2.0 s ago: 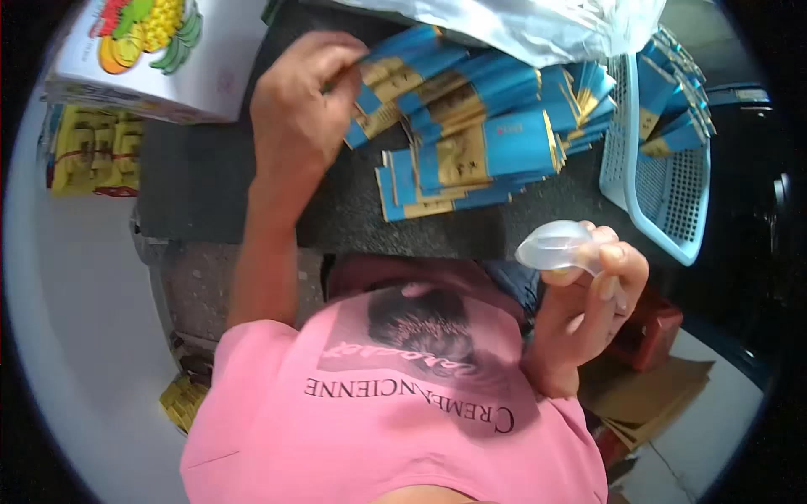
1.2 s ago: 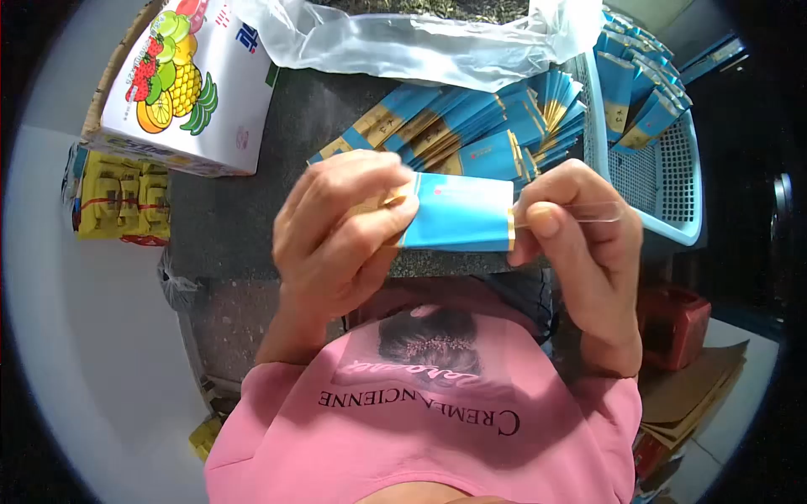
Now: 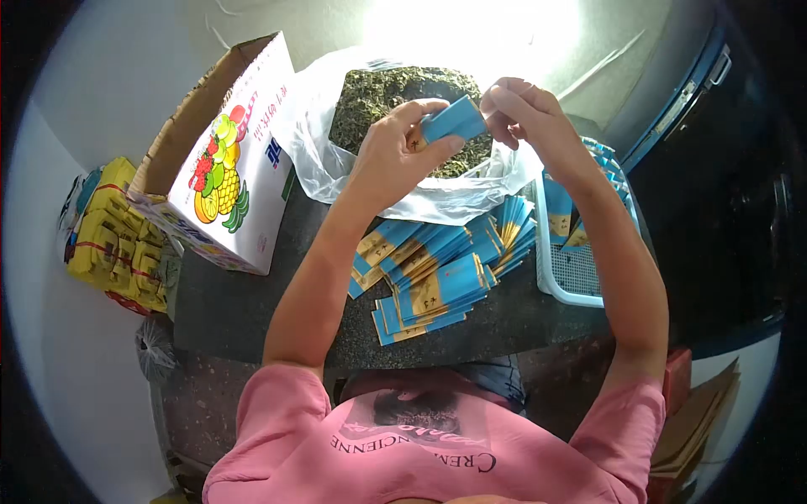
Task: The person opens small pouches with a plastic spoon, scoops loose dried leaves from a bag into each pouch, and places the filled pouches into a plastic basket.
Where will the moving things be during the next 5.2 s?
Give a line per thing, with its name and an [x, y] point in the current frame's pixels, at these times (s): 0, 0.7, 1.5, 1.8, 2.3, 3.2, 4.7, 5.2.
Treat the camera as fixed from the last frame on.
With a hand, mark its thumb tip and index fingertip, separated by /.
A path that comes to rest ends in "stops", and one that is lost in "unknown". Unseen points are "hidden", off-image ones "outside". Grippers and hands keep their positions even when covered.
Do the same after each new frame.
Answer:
clear plastic spoon: [489, 114] [484, 90] [454, 104] [465, 85] [448, 81] [450, 83] [454, 96] [422, 83]
blue and gold pouch: [445, 125] [419, 113] [396, 108] [397, 110] [404, 108] [391, 105] [386, 102] [397, 105]
left hand: [461, 143]/[445, 114] [433, 134]/[417, 100] [411, 128]/[393, 94] [412, 130]/[391, 97] [419, 127]/[400, 99] [408, 125]/[380, 95] [403, 120]/[378, 91] [416, 123]/[391, 95]
right hand: [496, 88]/[489, 113] [509, 54]/[498, 86] [471, 83]/[459, 99] [483, 60]/[474, 80] [470, 75]/[455, 74] [468, 62]/[457, 76] [468, 82]/[457, 88] [419, 74]/[420, 89]

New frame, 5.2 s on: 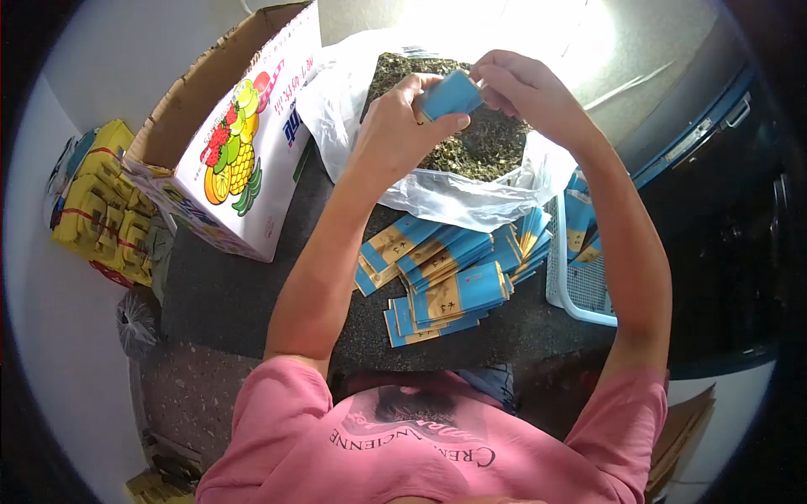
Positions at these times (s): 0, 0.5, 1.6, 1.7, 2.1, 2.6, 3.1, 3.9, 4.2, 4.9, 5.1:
clear plastic spoon: [480, 83] [499, 103] [597, 155] [646, 173] [656, 230] [658, 266] [658, 290] [540, 359] [531, 350] [562, 339] [556, 332]
blue and gold pouch: [445, 100] [439, 79] [522, 144] [576, 151] [639, 257] [624, 243] hidden hidden hidden hidden hidden
blue and gold pouch: hidden hidden hidden hidden hidden hidden hidden [406, 233] [406, 237] [448, 310] [459, 312]
left hand: [466, 122]/[438, 88] [460, 93]/[439, 75] [534, 183]/[535, 169] [537, 191]/[545, 179] [554, 231]/[575, 205] [498, 312]/[523, 288] [410, 288]/[415, 270] [405, 250]/[398, 240] [404, 246]/[399, 241] [414, 332]/[409, 332] [428, 338]/[421, 333]
right hand: [481, 73]/[475, 88] [504, 92]/[496, 84] [570, 162]/[558, 139] [617, 181]/[609, 167] [656, 256]/[656, 259] [636, 236]/[638, 241] [661, 239]/[662, 224] [580, 330]/[550, 331] [570, 339]/[544, 343] [609, 341]/[579, 335] [605, 331]/[577, 329]

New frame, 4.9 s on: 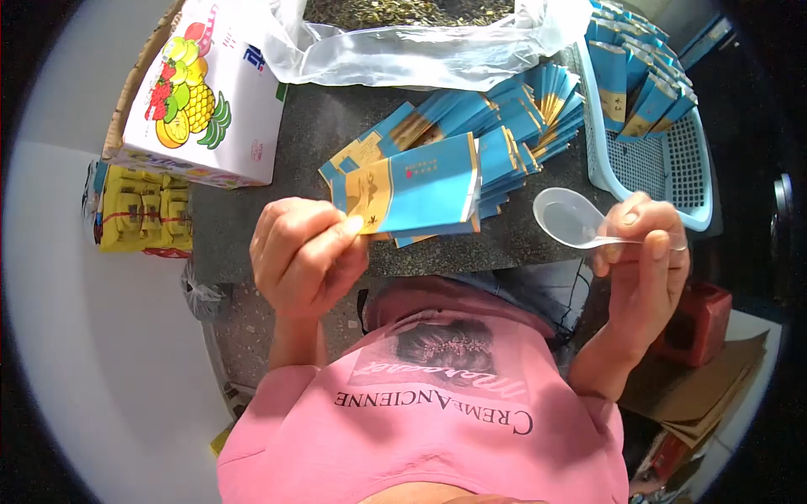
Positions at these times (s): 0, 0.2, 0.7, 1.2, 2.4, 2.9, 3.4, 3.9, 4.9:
clear plastic spoon: [593, 229] [576, 215] [587, 184] [576, 185] outside outside outside outside outside
blue and gold pouch: [410, 189] [423, 189] [445, 178] [478, 175] outside outside outside outside outside
left hand: [366, 223]/[355, 224] [381, 229]/[368, 223] [404, 211]/[395, 208] [455, 204]/[448, 153] outside outside outside outside outside
right hand: [666, 240]/[621, 225] [657, 219]/[614, 213] [657, 182]/[610, 186] [596, 172]/[565, 177] outside outside outside outside outside

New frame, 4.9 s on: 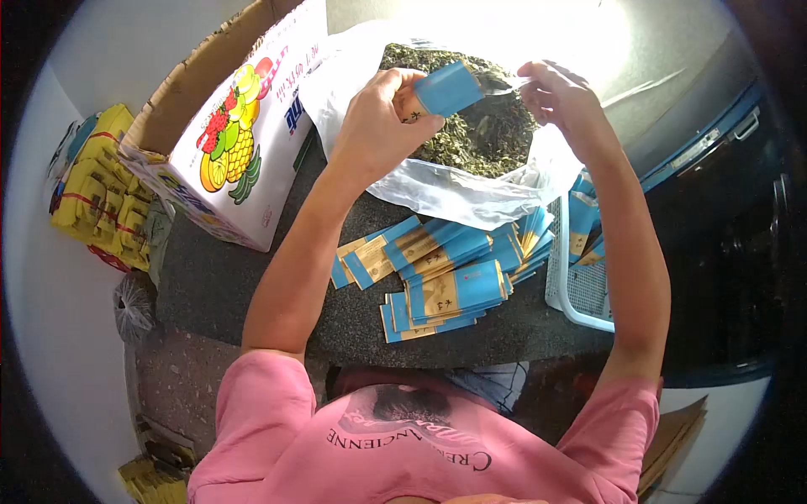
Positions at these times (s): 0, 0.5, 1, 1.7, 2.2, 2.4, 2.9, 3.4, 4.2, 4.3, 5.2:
clear plastic spoon: [509, 84] [528, 62] [466, 109] [491, 88] hidden hidden hidden hidden hidden hidden [548, 344]
blue and gold pouch: [439, 93] [437, 87] [435, 82] [444, 97] [436, 77] [437, 52] [586, 151] [630, 261] [624, 253] [626, 257] hidden
left hand: [437, 121]/[422, 86] [437, 114]/[423, 81] [437, 115]/[420, 76] [444, 126]/[430, 85] [440, 104]/[423, 72] [431, 68]/[443, 60] [532, 175]/[538, 155] [529, 203]/[542, 178] [530, 215]/[543, 190] [531, 217]/[547, 197] [437, 248]/[420, 229]
right hand: [533, 69]/[519, 74] [549, 61]/[531, 51] [480, 94]/[471, 104] [499, 68]/[490, 79] [542, 59]/[530, 49] [549, 68]/[533, 60] [644, 166]/[634, 153] [647, 259]/[643, 260] [638, 257]/[639, 250] [654, 250]/[651, 245] [591, 319]/[562, 311]

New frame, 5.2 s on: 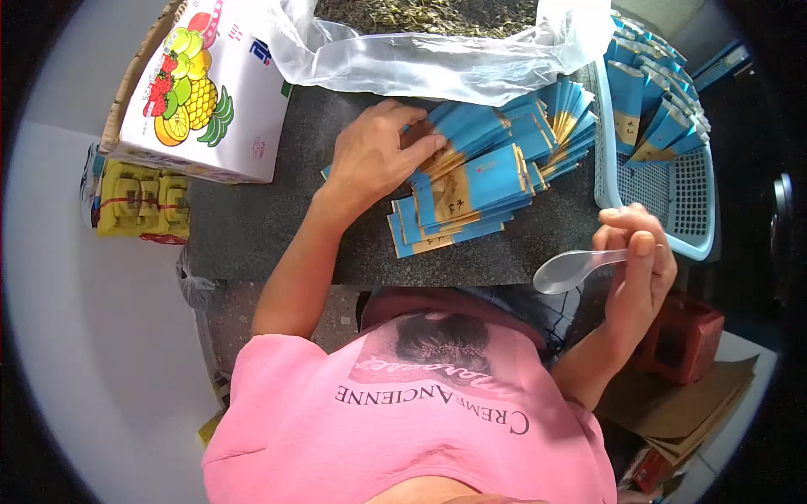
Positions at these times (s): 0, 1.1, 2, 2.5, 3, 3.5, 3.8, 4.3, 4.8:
clear plastic spoon: [584, 265] [600, 248] [576, 234] [595, 110] outside outside outside [473, 1] outside
blue and gold pouch: [426, 130] [449, 190] [495, 218] [512, 92] outside outside outside outside outside
left hand: [437, 139]/[418, 121] [441, 195]/[445, 178] [455, 214]/[469, 207] [510, 134]/[517, 42] outside outside outside outside outside
right hand: [646, 230]/[605, 215] [672, 246]/[637, 236] [600, 231]/[590, 225] [620, 98]/[596, 90] outside outside outside outside outside

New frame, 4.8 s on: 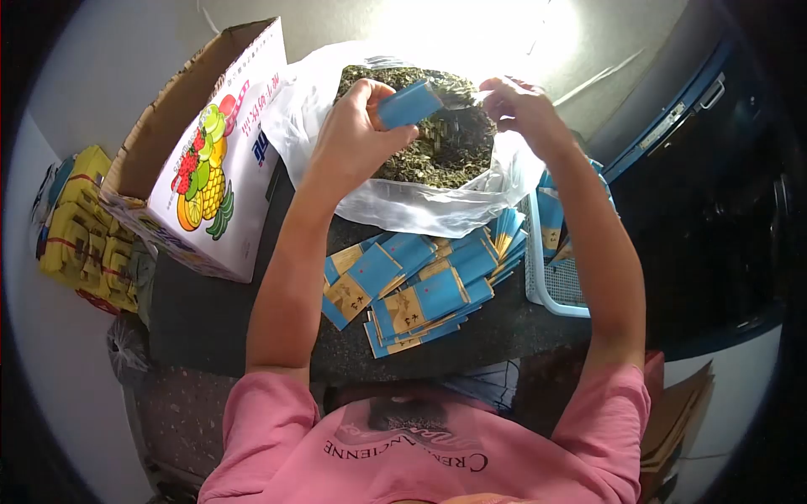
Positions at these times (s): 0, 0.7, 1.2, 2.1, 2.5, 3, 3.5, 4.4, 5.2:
clear plastic spoon: [474, 97] [462, 82] [433, 126] [440, 97] [475, 95] [443, 114] [465, 91] [486, 90] [659, 228]
blue and gold pouch: [403, 107] [409, 107] [410, 105] [407, 108] [403, 96] [397, 98] [406, 111] [397, 87] [607, 197]
left hand: [411, 130]/[392, 101] [419, 130]/[398, 102] [420, 134]/[398, 97] [424, 132]/[399, 99] [424, 121]/[395, 88] [415, 123]/[389, 91] [421, 136]/[399, 99] [422, 96]/[397, 74] [477, 110]/[463, 84]
right hand: [489, 82]/[481, 91] [487, 76]/[468, 74] [433, 109]/[423, 118] [453, 88]/[440, 91] [493, 81]/[484, 87] [456, 101]/[446, 108] [490, 67]/[475, 77] [484, 86]/[472, 79] [634, 202]/[627, 192]

